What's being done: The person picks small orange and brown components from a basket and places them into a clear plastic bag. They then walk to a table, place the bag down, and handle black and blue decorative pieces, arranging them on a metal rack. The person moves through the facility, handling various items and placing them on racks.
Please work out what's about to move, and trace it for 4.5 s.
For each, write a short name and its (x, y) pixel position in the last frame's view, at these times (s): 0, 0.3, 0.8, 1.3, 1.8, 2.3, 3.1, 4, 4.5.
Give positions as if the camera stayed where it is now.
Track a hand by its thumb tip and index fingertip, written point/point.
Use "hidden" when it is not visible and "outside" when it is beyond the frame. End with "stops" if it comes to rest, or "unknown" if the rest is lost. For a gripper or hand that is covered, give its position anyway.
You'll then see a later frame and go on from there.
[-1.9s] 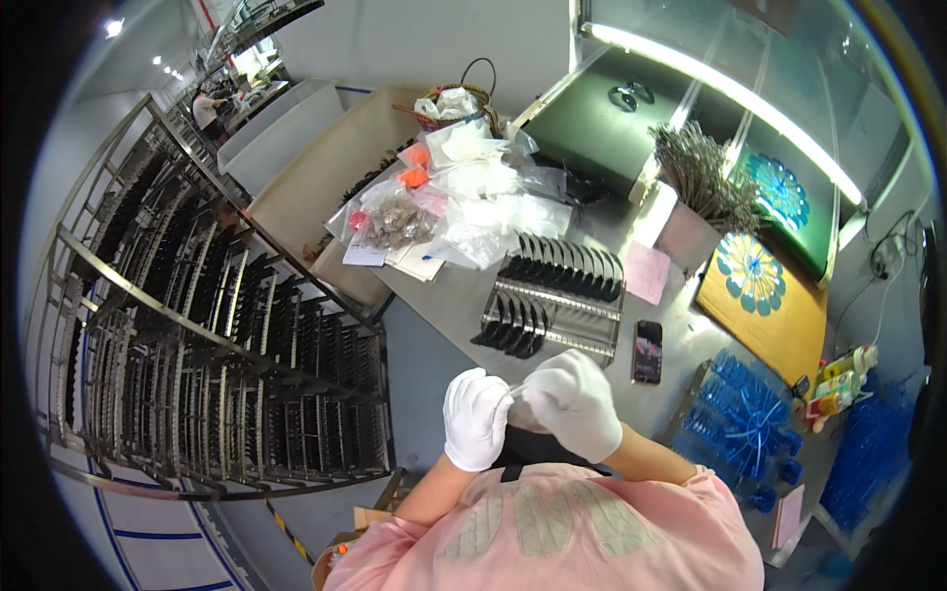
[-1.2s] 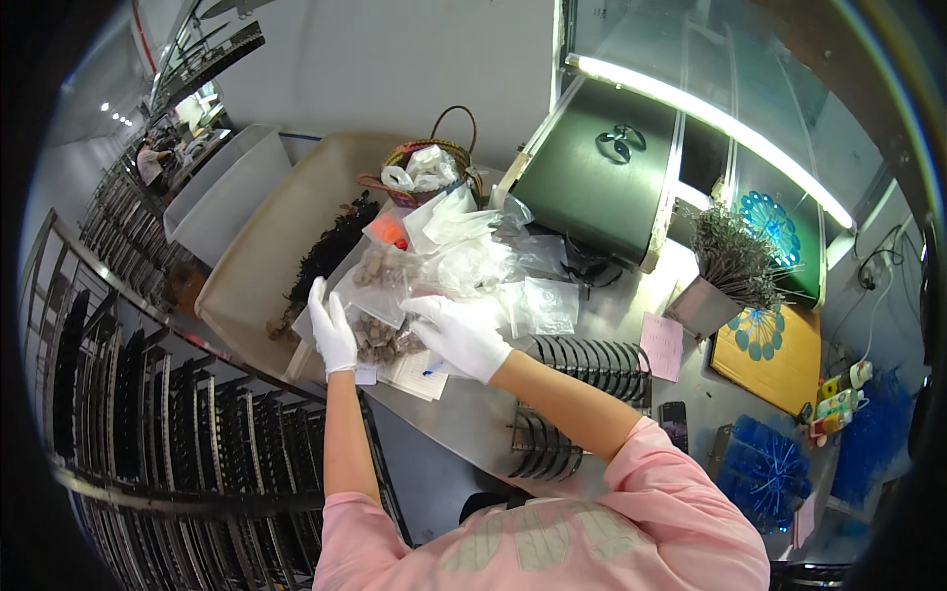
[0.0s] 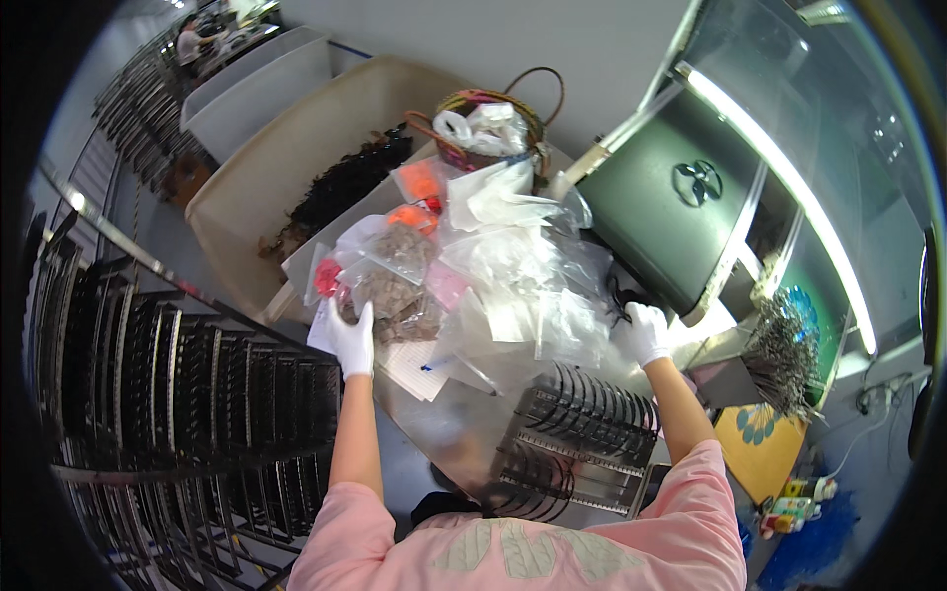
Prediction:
small clear bag of brown components: (402, 251) (402, 251) (402, 251) (402, 251) (402, 251) (400, 259) outside hidden hidden
bunch of clear bags of brown components: (379, 297) (379, 297) (376, 277) (274, 359) (324, 353) (343, 345) (398, 454) outside outside
clear bag of brown components: (414, 318) (414, 318) (414, 318) (414, 318) (406, 308) (400, 290) outside outside outside
black lens pieces on curved sprues: (633, 300) (647, 279) (541, 296) (546, 306) (546, 306) (546, 306) (546, 306) hidden hidden
left hand: (368, 304)/(334, 297) (401, 275)/(344, 282) (390, 265)/(369, 261) (282, 346)/(272, 326) (341, 341)/(346, 337) (360, 335)/(367, 332) (426, 390)/(440, 389) outside outside
right hand: (629, 321)/(629, 315) (650, 299)/(659, 294) (559, 312)/(564, 307) (440, 331)/(441, 315) (417, 299)/(437, 261) (394, 259)/(396, 261) outside/(668, 568) outside outside

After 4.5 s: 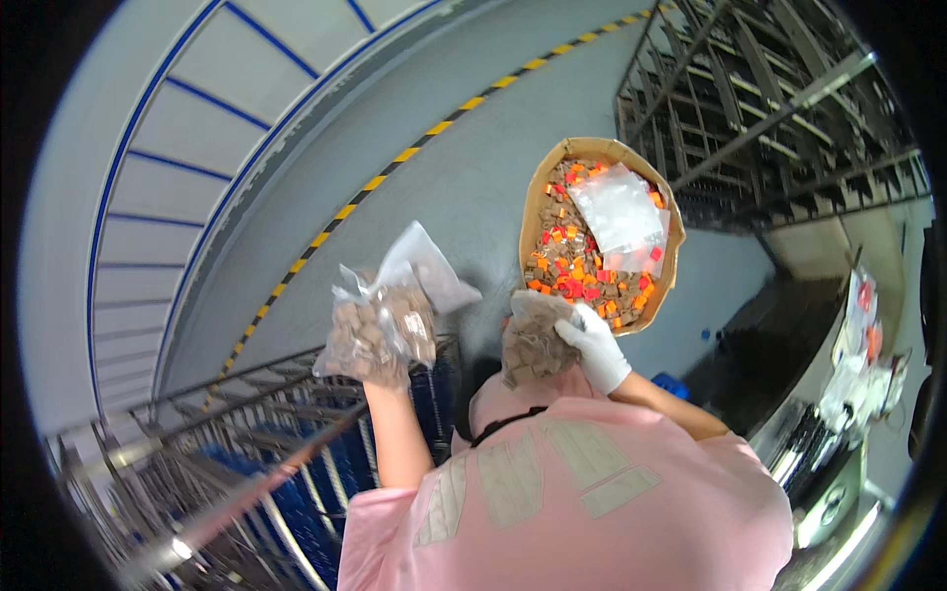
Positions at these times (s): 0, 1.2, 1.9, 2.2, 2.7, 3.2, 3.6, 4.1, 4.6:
bunch of clear bags of brown components: (380, 325) outside outside outside outside (808, 17) (825, 42) (850, 70) (867, 104)
clear bag of brown components: (537, 340) outside outside outside (773, 17) (829, 71) (845, 85) hidden hidden
left hand: (371, 305)/(370, 289) outside outside outside outside (811, 17)/(814, 23) (829, 42)/(830, 49) (853, 71)/(853, 77) (871, 109)/(870, 111)
right hand: (559, 324)/(551, 310) outside outside outside (779, 16)/(781, 19) (834, 68)/(834, 73) (852, 86)/(851, 87) unknown

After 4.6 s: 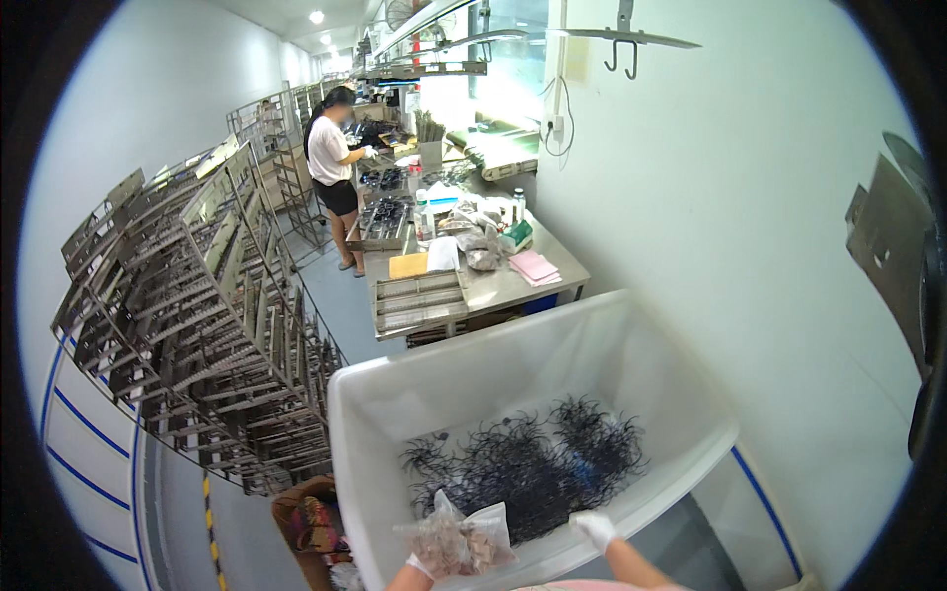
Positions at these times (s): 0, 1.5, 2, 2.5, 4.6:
left hand: (477, 532)/(476, 520) outside outside unknown
right hand: (573, 520)/(569, 519) outside outside unknown

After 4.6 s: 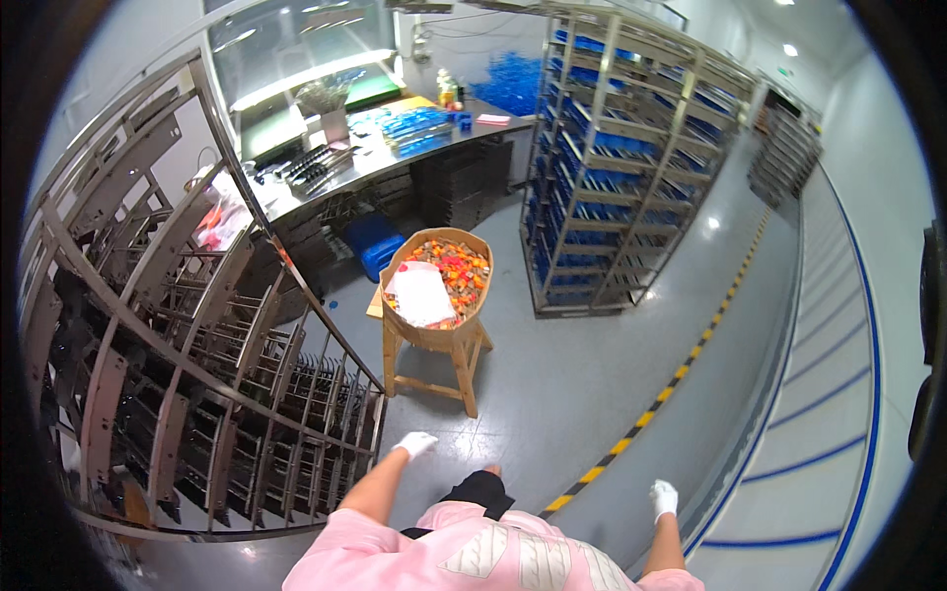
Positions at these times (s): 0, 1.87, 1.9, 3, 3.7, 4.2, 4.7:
cardboard box of orange and brown components: (436, 284) (431, 293) (432, 291) (413, 307) (415, 309) (413, 308) (408, 294)
stack of empty clear bags: (422, 293) (432, 257) (433, 254) (397, 249) stops
left hand: (436, 440)/(434, 443) (390, 331)/(391, 339) (389, 328)/(389, 336) (371, 321)/(360, 333) (400, 325)/(394, 326) (401, 309)/(396, 321) (385, 303)/(382, 297)
right hand: (653, 489)/(652, 487) (474, 268)/(479, 271) (474, 268)/(480, 271) (458, 269)/(463, 272) (458, 270)/(463, 273) (459, 271)/(461, 273) (410, 274)/(411, 273)

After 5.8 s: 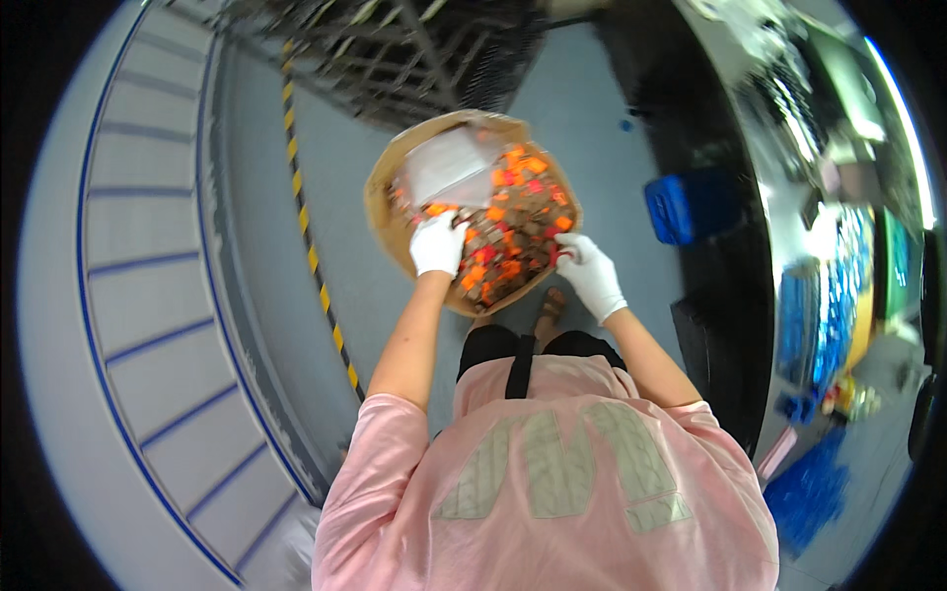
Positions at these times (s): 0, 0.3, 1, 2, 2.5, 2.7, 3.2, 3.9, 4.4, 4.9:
handful of small red components: hidden hidden (673, 253) (810, 130) outside hidden hidden hidden hidden hidden
few small red components: (564, 250) (580, 294) (730, 350) hidden hidden hidden hidden hidden hidden hidden
black sprue with lenses: hidden hidden hidden (829, 113) (829, 113) (831, 115) (836, 120) (844, 129) (815, 93) (770, 25)
curved black lens: hidden hidden hidden hidden hidden hidden hidden (822, 173) (818, 176) (760, 147)
left hand: (461, 224)/(453, 218) (421, 214)/(419, 212) (674, 251)/(683, 235) (813, 110)/(818, 118) outside (770, 20)/(769, 19) (821, 110)/(811, 97) (857, 117)/(850, 122) (809, 107)/(804, 117) (763, 28)/(760, 41)
right hand: (559, 256)/(558, 237) (584, 300)/(585, 283) (741, 349)/(735, 337) (838, 197)/(857, 190) (825, 240)/(831, 240) (820, 233)/(823, 235) (819, 235)/(821, 236) (858, 168)/(843, 143) (833, 179)/(844, 169) (765, 141)/(764, 138)

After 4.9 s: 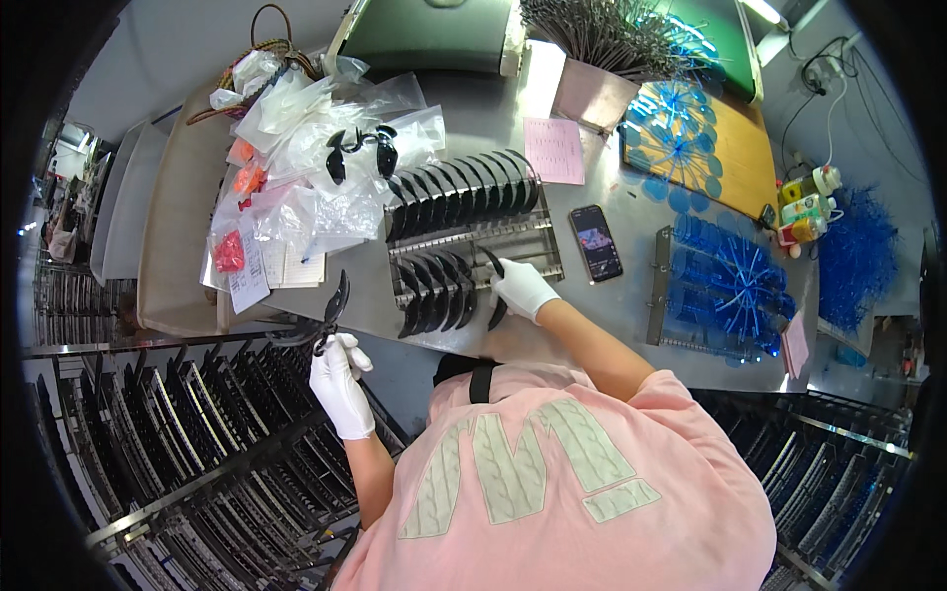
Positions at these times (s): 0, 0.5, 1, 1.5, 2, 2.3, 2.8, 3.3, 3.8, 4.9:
black sprue with lenses: (326, 328) (372, 321) hidden hidden hidden hidden hidden hidden hidden hidden
curved black lens: (496, 285) (451, 295) (481, 280) (481, 280) (481, 280) (481, 280) (481, 280) (481, 280) (481, 280) hidden
curved black lens: (339, 295) (427, 286) (504, 278) (505, 289) (514, 301) (517, 303) (529, 294) (512, 295) (500, 288) hidden
black sprue with lenses: hidden hidden hidden hidden hidden hidden hidden hidden (356, 134) (362, 256)
left hand: (331, 334)/(353, 339) (399, 319)/(407, 309) (294, 264)/(290, 253) (338, 285)/(337, 282) (341, 286)/(342, 292) (343, 285)/(343, 292) (348, 285)/(345, 283) (336, 276)/(346, 277) (368, 137)/(347, 131) (388, 271)/(400, 293)
right hand: (490, 297)/(486, 277) (464, 269)/(460, 292) (503, 291)/(504, 266) (508, 309)/(510, 282) (509, 307)/(507, 288) (510, 307)/(507, 290) (517, 297)/(519, 283) (512, 294)/(513, 280) (513, 295)/(523, 276) (519, 281)/(503, 250)

